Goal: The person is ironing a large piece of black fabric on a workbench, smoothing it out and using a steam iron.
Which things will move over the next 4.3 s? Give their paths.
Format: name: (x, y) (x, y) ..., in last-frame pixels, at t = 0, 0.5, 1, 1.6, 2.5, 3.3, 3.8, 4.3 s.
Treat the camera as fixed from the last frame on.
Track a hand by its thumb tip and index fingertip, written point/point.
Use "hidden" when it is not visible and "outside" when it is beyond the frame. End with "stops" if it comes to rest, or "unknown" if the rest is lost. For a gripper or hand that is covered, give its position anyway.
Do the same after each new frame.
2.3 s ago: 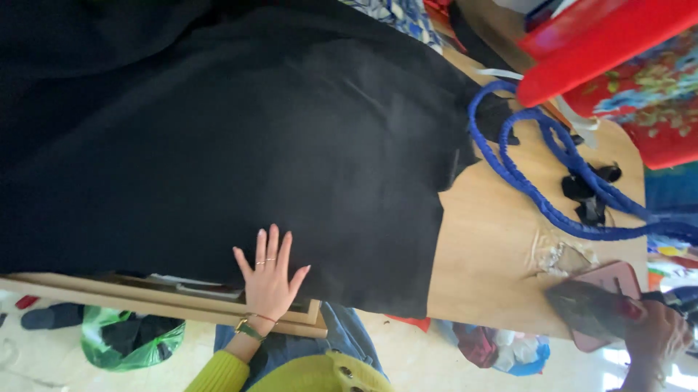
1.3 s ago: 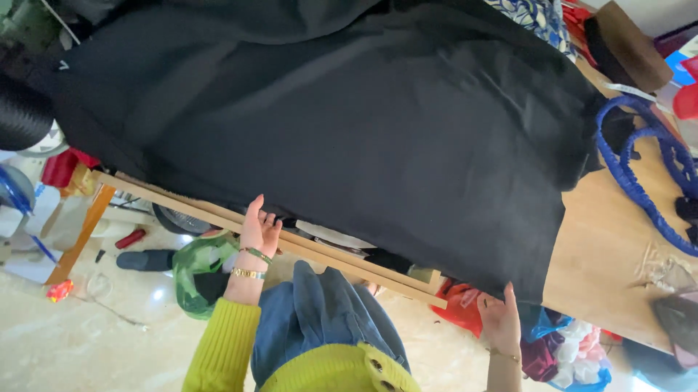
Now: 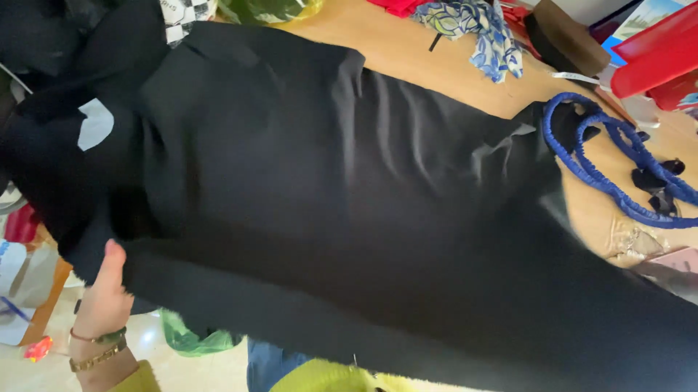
large black fabric: (327, 207) (418, 68) (321, 155) (318, 180) (315, 178) (321, 184) (323, 191) (326, 188)
left hand: (138, 277)/(115, 238) outside/(162, 9) (51, 237)/(28, 193) (179, 297)/(157, 275) (160, 319)/(146, 330) (392, 228)/(381, 198) (390, 229)/(380, 199) (354, 170)/(347, 147)
right hand: (646, 328)/(672, 316) (679, 123)/(667, 123) (647, 295)/(645, 284) (499, 326)/(502, 332) (453, 359)/(456, 359) (541, 204)/(543, 190) (574, 156)/(568, 148) (529, 139)/(535, 127)

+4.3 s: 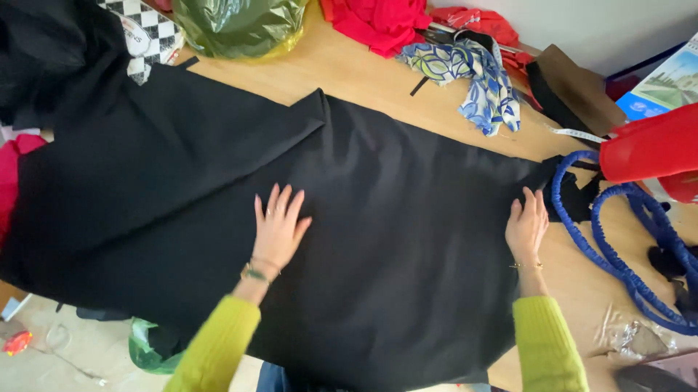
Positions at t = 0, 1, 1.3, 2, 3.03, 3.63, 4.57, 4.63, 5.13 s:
large black fabric: (300, 223) (301, 233) (299, 236) (294, 235) (287, 223) (286, 213) (282, 223) (282, 219) (276, 212)
steam iron: (660, 381) (660, 381) (660, 381) (660, 381) (660, 381) (660, 381) (626, 358) (624, 357) (433, 291)
blue iron hose: (616, 229) (616, 229) (616, 229) (615, 227) (636, 238) (636, 238) (636, 238) (636, 238) (570, 246)
left hand: (312, 221)/(305, 195) (257, 151)/(250, 127) (255, 153)/(244, 128) (313, 152)/(315, 129) (229, 195)/(212, 171) (220, 248)/(189, 228) (251, 272)/(225, 250) (245, 265)/(219, 244) (222, 243)/(205, 217)
right hand: (518, 202)/(527, 189) (474, 204)/(490, 194) (489, 204)/(507, 195) (548, 196)/(550, 193) (519, 252)/(526, 238) (586, 342)/(627, 332) unknown

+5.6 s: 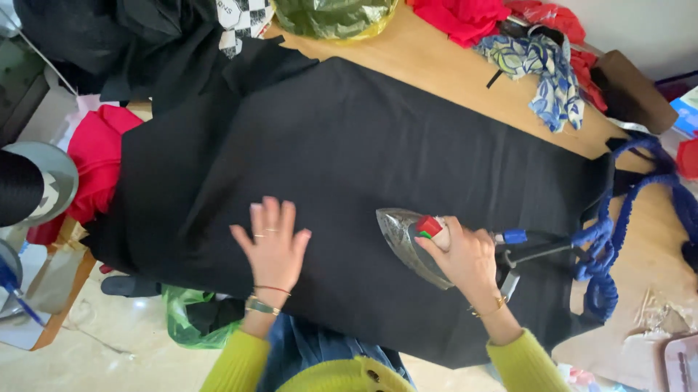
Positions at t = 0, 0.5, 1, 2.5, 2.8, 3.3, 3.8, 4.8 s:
large black fabric: (327, 196) (328, 197) (333, 210) (328, 215) (327, 224) (325, 229) (320, 210) (319, 223)
steam iron: (431, 248) (436, 198) (448, 127) (412, 167) (421, 126) (400, 181) (383, 237) (386, 199)
blue iron hose: (611, 229) (611, 215) (599, 182) (572, 184) (570, 171) (563, 193) (560, 221) (554, 195)
left hand: (308, 233)/(291, 204) (340, 233)/(326, 204) (336, 231)/(316, 205) (331, 232)/(307, 207) (321, 259)/(299, 234) (337, 269)/(314, 244) (352, 277)/(335, 261) (348, 283)/(343, 273)
right hand: (420, 242)/(444, 225) (424, 178)/(455, 180) (436, 92)/(464, 100) (399, 147)/(430, 145) (407, 94)/(439, 98) (387, 161)/(417, 160) (363, 230)/(399, 227) (370, 183)/(400, 176)

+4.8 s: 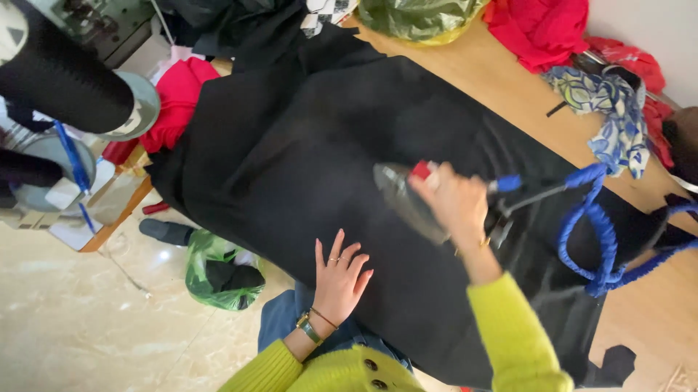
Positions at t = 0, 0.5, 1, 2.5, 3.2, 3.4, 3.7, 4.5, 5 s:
large black fabric: (354, 207) (362, 194) (370, 197) (365, 189) (377, 209) (371, 212) (373, 191) (372, 182) (366, 196)
steam iron: (423, 201) (438, 252) (482, 161) (491, 139) (488, 146) (481, 159) (455, 227) (480, 195) (493, 148)
blue iron hose: (600, 234) (620, 269) (607, 225) (563, 136) (633, 216) (634, 225) (640, 262) (650, 243) (638, 222)
left hand: (369, 269)/(366, 260) (381, 262)/(377, 238) (373, 276)/(372, 243) (376, 292)/(374, 271) (373, 288)/(371, 275) (376, 276)/(377, 266) (380, 252)/(377, 227) (365, 222)/(360, 193) (336, 237)/(327, 208)
right hand: (412, 181)/(443, 181) (422, 246)/(459, 250) (484, 129)/(504, 142) (487, 104)/(515, 119) (486, 108)/(513, 127) (479, 128)/(507, 137) (446, 212)/(480, 218) (475, 175)/(507, 186) (492, 114)/(522, 128)

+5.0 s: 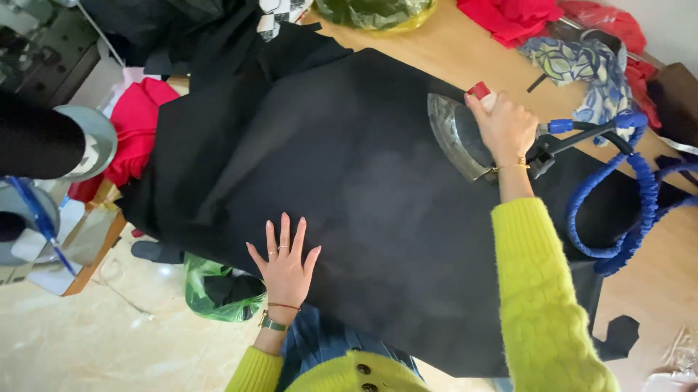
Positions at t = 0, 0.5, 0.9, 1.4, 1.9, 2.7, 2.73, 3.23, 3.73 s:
large black fabric: (344, 201) (340, 197) (346, 185) (343, 183) (351, 182) (347, 187) stops
steam iron: (469, 134) (427, 204) (418, 255) (510, 268) (499, 232) (524, 157) (524, 157) (485, 224) (478, 236)
blue iron hose: (622, 196) (616, 229) (616, 248) (672, 267) (672, 236) (689, 216) (691, 216) (659, 230) (653, 234)
left hand: (318, 247)/(305, 219) (328, 216)/(309, 188) (316, 175)/(306, 147) (276, 175)/(258, 145) (335, 193)/(321, 163) (305, 187)/(286, 161) stops
right hand: (464, 99)/(497, 110) (420, 184)/(452, 191) (399, 252)/(430, 246) (511, 256)/(540, 264) (489, 221)/(520, 222) (524, 125)/(551, 137) (524, 126)/(551, 139) (480, 213)/(509, 215) (471, 226)/(503, 228)

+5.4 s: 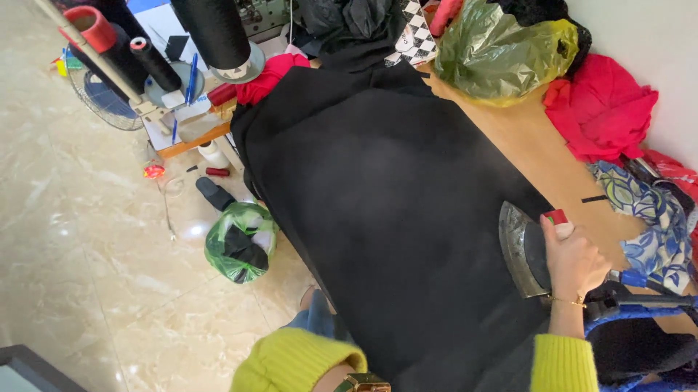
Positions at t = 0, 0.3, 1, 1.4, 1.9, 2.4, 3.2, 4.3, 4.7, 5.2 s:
large black fabric: (393, 229) (393, 229) (384, 212) (385, 201) (388, 197) (386, 198) (378, 204) (381, 204) stops
steam iron: (538, 253) (537, 251) (534, 251) (528, 252) (462, 296) (492, 300) (587, 277) (522, 199) (501, 220) (456, 296)
blue iron hose: (638, 308) (636, 302) (682, 380) (684, 377) (644, 360) (648, 373) outside (660, 295) (650, 311) (637, 356)
right hand: (543, 220)/(571, 245) (542, 218)/(571, 243) (539, 220)/(569, 242) (532, 225)/(561, 248) (454, 285)/(484, 301) (489, 289)/(517, 311) (603, 249)/(624, 269) (524, 169)/(548, 189) (499, 195)/(523, 216) (444, 292)/(475, 304)

